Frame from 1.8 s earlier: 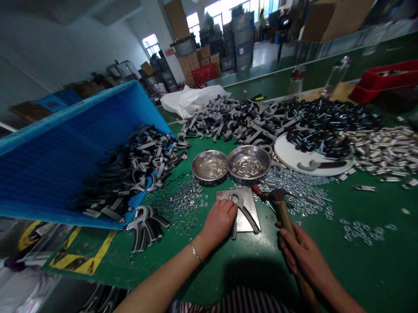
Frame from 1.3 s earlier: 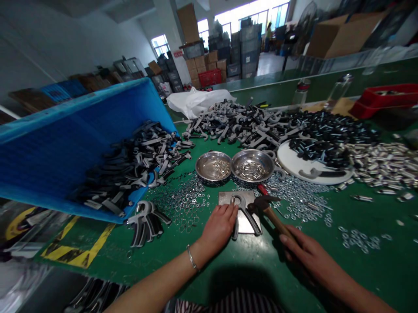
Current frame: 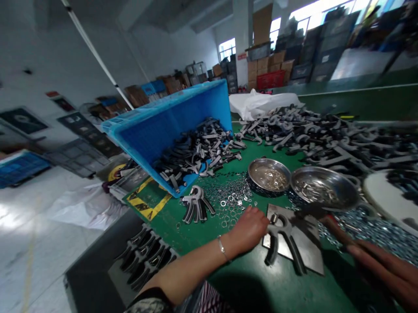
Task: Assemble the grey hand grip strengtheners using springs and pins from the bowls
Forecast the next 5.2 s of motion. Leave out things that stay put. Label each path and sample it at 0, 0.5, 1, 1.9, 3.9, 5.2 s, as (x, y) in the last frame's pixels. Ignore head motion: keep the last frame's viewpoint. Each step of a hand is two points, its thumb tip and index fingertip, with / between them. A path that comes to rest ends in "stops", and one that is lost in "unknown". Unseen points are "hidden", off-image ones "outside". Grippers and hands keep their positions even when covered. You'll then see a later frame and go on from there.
assembled grey hand grip strengthener: (282, 235) (194, 204) stops
metal coil spring: hidden hidden (401, 287) (373, 278) (315, 244) (291, 277)
grey and black grip handle: hidden hidden hidden hidden (217, 165) (293, 302)
left hand: (271, 230)/(266, 226) (186, 195)/(187, 189) (254, 230)/(256, 229) (259, 214)/(260, 215) (216, 172)/(220, 171) (294, 278)/(298, 284)

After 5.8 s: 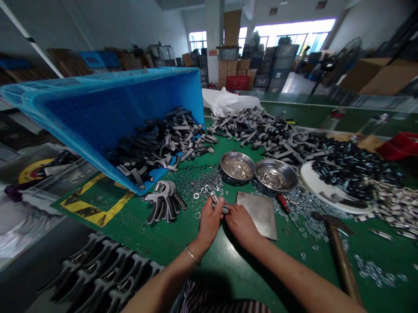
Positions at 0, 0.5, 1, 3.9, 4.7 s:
metal coil spring: (215, 200) (240, 211) (243, 212) hidden (253, 231)
grey and black grip handle: (223, 210) (247, 221) (254, 227) (249, 246) (254, 251)
left hand: (224, 199)/(224, 204) (248, 213)/(250, 214) (255, 214)/(257, 218) unknown
right hand: (228, 216)/(224, 217) (258, 217)/(250, 219) (268, 231)/(268, 228) (269, 240)/(257, 265) (264, 243)/(260, 263)

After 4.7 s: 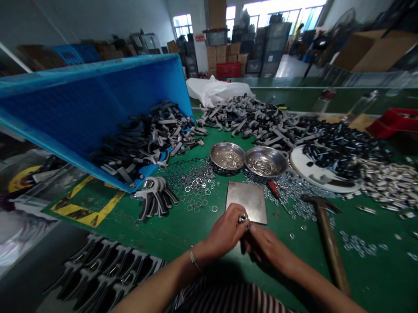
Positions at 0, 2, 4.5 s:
wooden-handled claw hammer: (329, 237) (333, 232) (282, 215)
metal coil spring: (242, 218) (250, 196) hidden
grey and black grip handle: (244, 237) (239, 202) hidden
left hand: (248, 221)/(249, 222) (264, 163)/(265, 161) (222, 145)/(220, 146)
right hand: (250, 228)/(248, 247) (332, 226)/(332, 223) unknown

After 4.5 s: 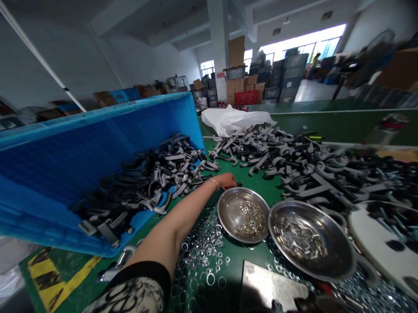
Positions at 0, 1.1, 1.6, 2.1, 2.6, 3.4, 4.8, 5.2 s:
grey and black hooked grip handle: hidden (259, 163) (227, 208) outside outside outside outside outside
left hand: (236, 187)/(234, 188) (252, 171)/(255, 164) (218, 211)/(233, 205) unknown

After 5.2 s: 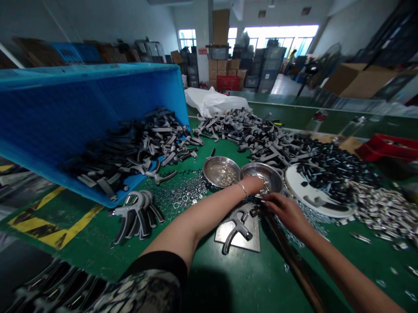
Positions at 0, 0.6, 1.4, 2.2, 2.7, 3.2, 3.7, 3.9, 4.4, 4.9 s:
wooden-handled claw hammer: (284, 246) (284, 246) (284, 246) (284, 246) (284, 246) (284, 246) (284, 246) (284, 246) (277, 232) (279, 232)
grey and black grip handle: (233, 236) (233, 236) (230, 237) (239, 232) (241, 236) (243, 237) (244, 236) (244, 235) stops
grey and black hooked grip handle: (226, 220) (226, 220) (233, 213) (217, 220) stops
right hand: (266, 200)/(263, 200) (249, 210)/(250, 213) unknown

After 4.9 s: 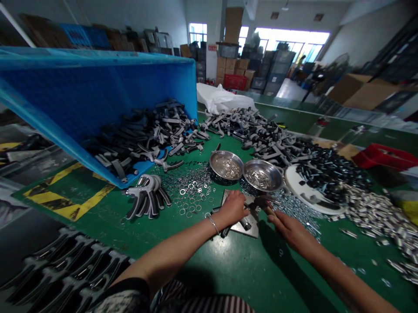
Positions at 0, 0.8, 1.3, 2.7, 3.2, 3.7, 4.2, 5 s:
wooden-handled claw hammer: (278, 220) (304, 232) (310, 214) (310, 214) (310, 214) (310, 214) (310, 214) (308, 210)
grey and black grip handle: (241, 222) (214, 222) (229, 228) (233, 219) (233, 219) (233, 219) (233, 219) (229, 225)
grey and black hooked grip handle: (219, 210) (214, 197) (231, 203) (221, 209) (221, 209) (221, 209) (221, 209) (225, 209)
left hand: (248, 211)/(246, 202) (225, 198)/(224, 192) (241, 207)/(241, 200) unknown
right hand: (268, 217)/(270, 224) (264, 205)/(260, 201) (249, 208)/(247, 208) unknown

